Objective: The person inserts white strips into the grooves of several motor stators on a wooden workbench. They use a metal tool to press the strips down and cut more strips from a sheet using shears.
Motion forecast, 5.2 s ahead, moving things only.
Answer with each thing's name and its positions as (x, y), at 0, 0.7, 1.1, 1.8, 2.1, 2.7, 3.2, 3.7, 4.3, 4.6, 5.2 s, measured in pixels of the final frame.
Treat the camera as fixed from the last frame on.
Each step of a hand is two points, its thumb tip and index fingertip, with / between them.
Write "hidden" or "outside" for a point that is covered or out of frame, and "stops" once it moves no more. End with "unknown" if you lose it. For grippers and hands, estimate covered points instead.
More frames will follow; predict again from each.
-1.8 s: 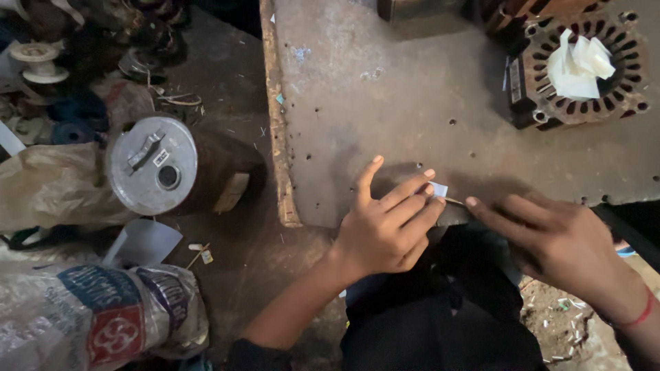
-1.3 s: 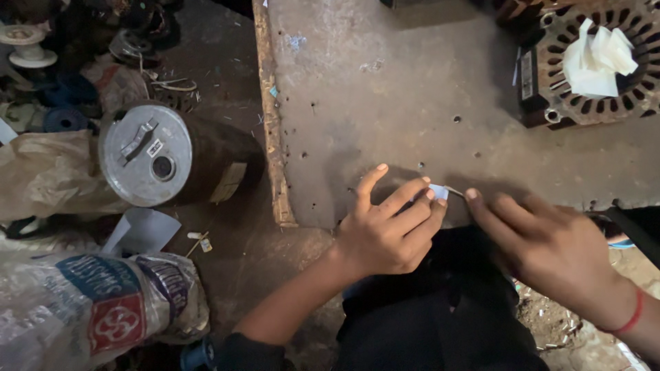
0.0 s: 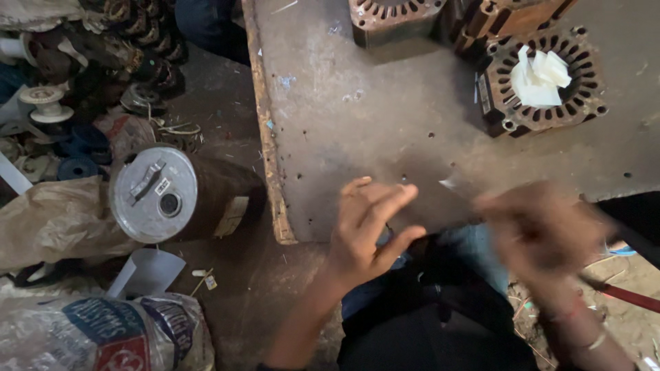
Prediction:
red-handled screwdriver: (466, 196) (571, 98) (628, 45) (617, 33) (611, 37) (468, 105) (628, 33) (541, 55) stops
thin rusty stator core: (540, 82) (540, 82) (540, 82) (537, 81) (536, 83) (438, 151) (434, 154) (420, 157) (423, 144) stops
bunch of white insulation pieces: (539, 76) (539, 76) (539, 76) (542, 71) (543, 73) (438, 146) (434, 153) stops
left hand: (421, 230)/(408, 195) (417, 205)/(413, 192) (424, 206)/(416, 193) (426, 198)/(419, 186) (422, 200)/(416, 188) (438, 207)/(420, 169) (437, 207)/(412, 170) (431, 208)/(382, 175) (414, 200)/(390, 181) stops
right hand: (499, 204)/(500, 210) (638, 62)/(624, 58) (613, 66)/(602, 71) (613, 48)/(614, 57) (601, 52)/(602, 59) (480, 123)/(480, 110) (605, 50)/(634, 15) (400, 167)/(386, 132) (397, 166)/(406, 153) (399, 161)/(403, 143) (399, 164)/(400, 144)

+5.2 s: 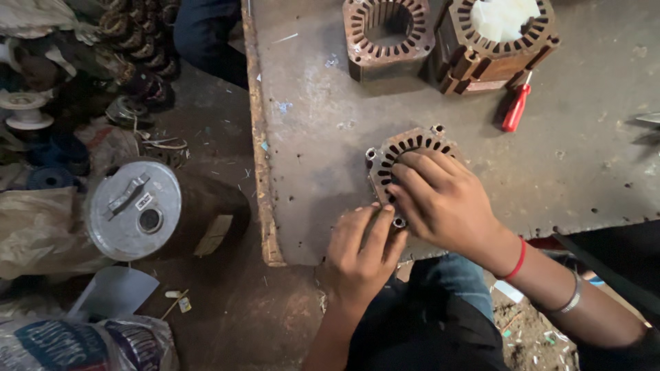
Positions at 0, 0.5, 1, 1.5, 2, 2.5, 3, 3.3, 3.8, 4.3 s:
bunch of white insulation pieces: (426, 182) (426, 182) (426, 182) (426, 182) (426, 182) (426, 182) (426, 182) (426, 182) (426, 182) (468, 132)
left hand: (403, 226)/(388, 205) (406, 226)/(392, 208) (406, 228)/(391, 213) (406, 225)/(389, 213) (409, 225)/(391, 212) (407, 225)/(391, 214) (410, 225)/(393, 215) (410, 227)/(392, 216) (422, 230)/(403, 208) (456, 224)/(431, 197)
right hand: (394, 191)/(396, 172) (392, 197)/(402, 188) (388, 202)/(408, 185) (386, 198)/(410, 185) (390, 207)/(413, 194) (389, 211)/(415, 193) (386, 203)/(423, 195) (458, 101)/(489, 133) (439, 125)/(446, 111) (474, 115)/(458, 96)

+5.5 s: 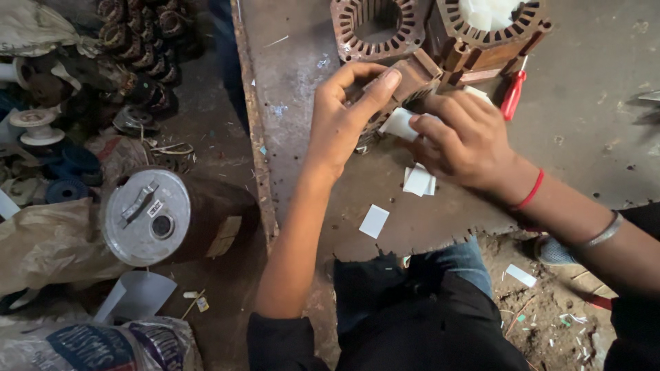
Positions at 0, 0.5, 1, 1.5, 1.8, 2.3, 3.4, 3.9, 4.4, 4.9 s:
thin rusty stator core: (397, 95) (399, 95) (398, 96) (397, 97) (402, 98) (359, 184) stops
large metal shears: (651, 97) (651, 97) (651, 97) (651, 97) (651, 97) (651, 97) (651, 97) (651, 97) (618, 130) (606, 185)
bunch of white insulation pieces: (454, 108) (447, 119) (461, 117) (462, 112) (454, 115) (451, 126) (465, 117) stops
left hand: (391, 81)/(393, 75) (387, 79)/(391, 75) (387, 80)/(389, 77) (383, 83)/(389, 80) (371, 79)/(395, 101) (334, 188)/(357, 201) (325, 237)/(304, 206) (482, 210)/(479, 175) (485, 184)/(472, 161) (469, 195)/(480, 170)
right hand: (405, 139)/(419, 111) (436, 128)/(441, 119) (421, 201)/(414, 191) (435, 181)/(435, 132) (434, 149)/(432, 105) (448, 143)/(442, 101) (614, 138)/(616, 113) (514, 143)/(512, 125) (650, 167)/(653, 143) (621, 258)/(641, 213)

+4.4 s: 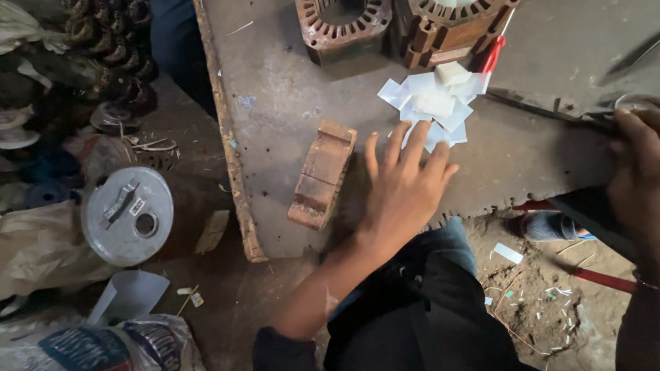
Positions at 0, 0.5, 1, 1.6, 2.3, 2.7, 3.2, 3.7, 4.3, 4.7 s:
large metal shears: (577, 109) (570, 165) (454, 248) (451, 249) (456, 249) (450, 246) (454, 246) (460, 257) (450, 256) (458, 253)
white insulation strip: hidden hidden (422, 164) (429, 181) (432, 182) (432, 182) (433, 182) (404, 167) (423, 183) (430, 186)
left hand: (455, 169)/(441, 146) (437, 182)/(446, 157) (409, 162)/(425, 145) (426, 183)/(437, 173) (426, 184)/(436, 171) (428, 184)/(438, 172) (429, 183)/(442, 169) (407, 172)/(411, 158) (416, 185)/(428, 171) (425, 189)/(436, 177)
right hand: (618, 144)/(620, 120) (590, 237)/(609, 191) (477, 321)/(464, 245) (461, 306)/(466, 236) (474, 239)/(439, 270) (452, 302)/(459, 229) (443, 295)/(465, 225) (456, 302)/(456, 253) (465, 308)/(466, 239) (471, 285)/(456, 255)

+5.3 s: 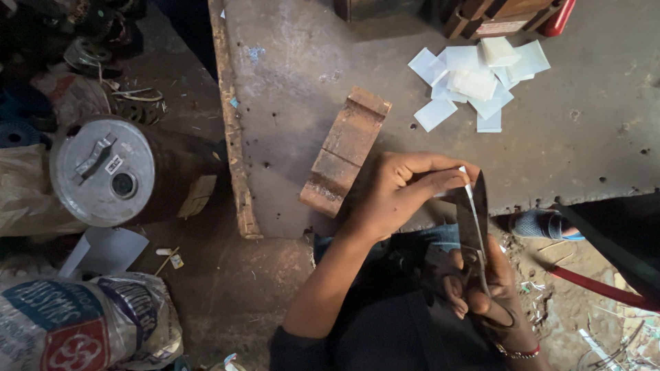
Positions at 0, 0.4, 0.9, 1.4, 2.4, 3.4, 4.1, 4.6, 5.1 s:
thin rusty stator core: (345, 151) (345, 151) (345, 151) (345, 151) (345, 151) (341, 165) (360, 179) stops
large metal shears: (477, 253) (475, 253) (552, 241) (629, 114) stops
white insulation strip: (462, 178) (461, 181) (452, 174) (449, 202) (420, 264) (389, 210) (368, 211) hidden hidden
left hand: (459, 181)/(473, 168) (461, 181)/(472, 169) (448, 169)/(464, 155) (447, 215)/(454, 222) (411, 268)/(403, 260) (352, 211)/(312, 154) (351, 246)/(302, 170) (358, 248)/(312, 171) (368, 206)/(308, 172)
right hand: (499, 242)/(457, 263) (456, 299)/(467, 235) (499, 285)/(531, 246) (605, 206)/(622, 188) (424, 285)/(426, 254) (403, 216)/(413, 209) (372, 219)/(387, 210) (371, 200)/(394, 203) (444, 165)/(440, 132)

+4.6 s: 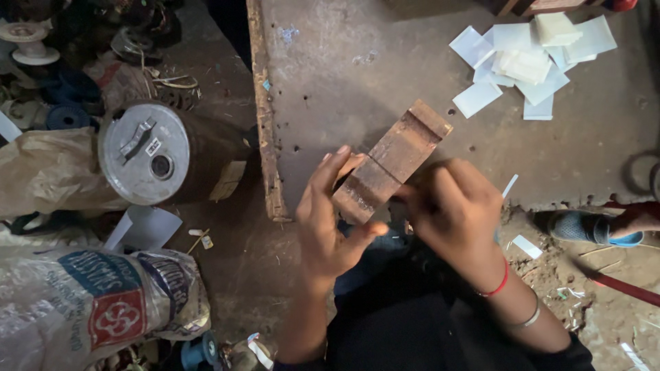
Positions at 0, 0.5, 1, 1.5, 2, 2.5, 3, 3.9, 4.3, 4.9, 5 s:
large metal shears: outside outside outside outside (624, 247) (606, 258) (582, 250) (505, 275) (505, 282) (500, 273) (501, 272)
white insulation strip with folded edges: hidden (482, 103) (508, 145) stops
white insulation strip: (476, 98) (476, 98) (476, 98) (490, 112) (479, 187) (488, 155) (502, 169) (506, 192) (507, 208) (512, 216) (514, 211)
left hand: (386, 230)/(342, 151) (398, 190)/(339, 153) (402, 247)/(374, 251) (473, 169)/(484, 125) (472, 190)/(462, 166) (534, 207)/(524, 143) (479, 200)/(476, 177) (477, 188)/(498, 175) (489, 204)/(497, 189) (498, 208)/(507, 193) (497, 203)/(506, 182)
right hand: (401, 185)/(426, 188) (482, 150)/(481, 114) outside (628, 236)/outside (571, 303)/(545, 254) (524, 277)/(524, 245) (510, 270)/(511, 247) (497, 315)/(465, 300) (497, 336)/(462, 299) (460, 313)/(461, 292) (469, 313)/(468, 287)

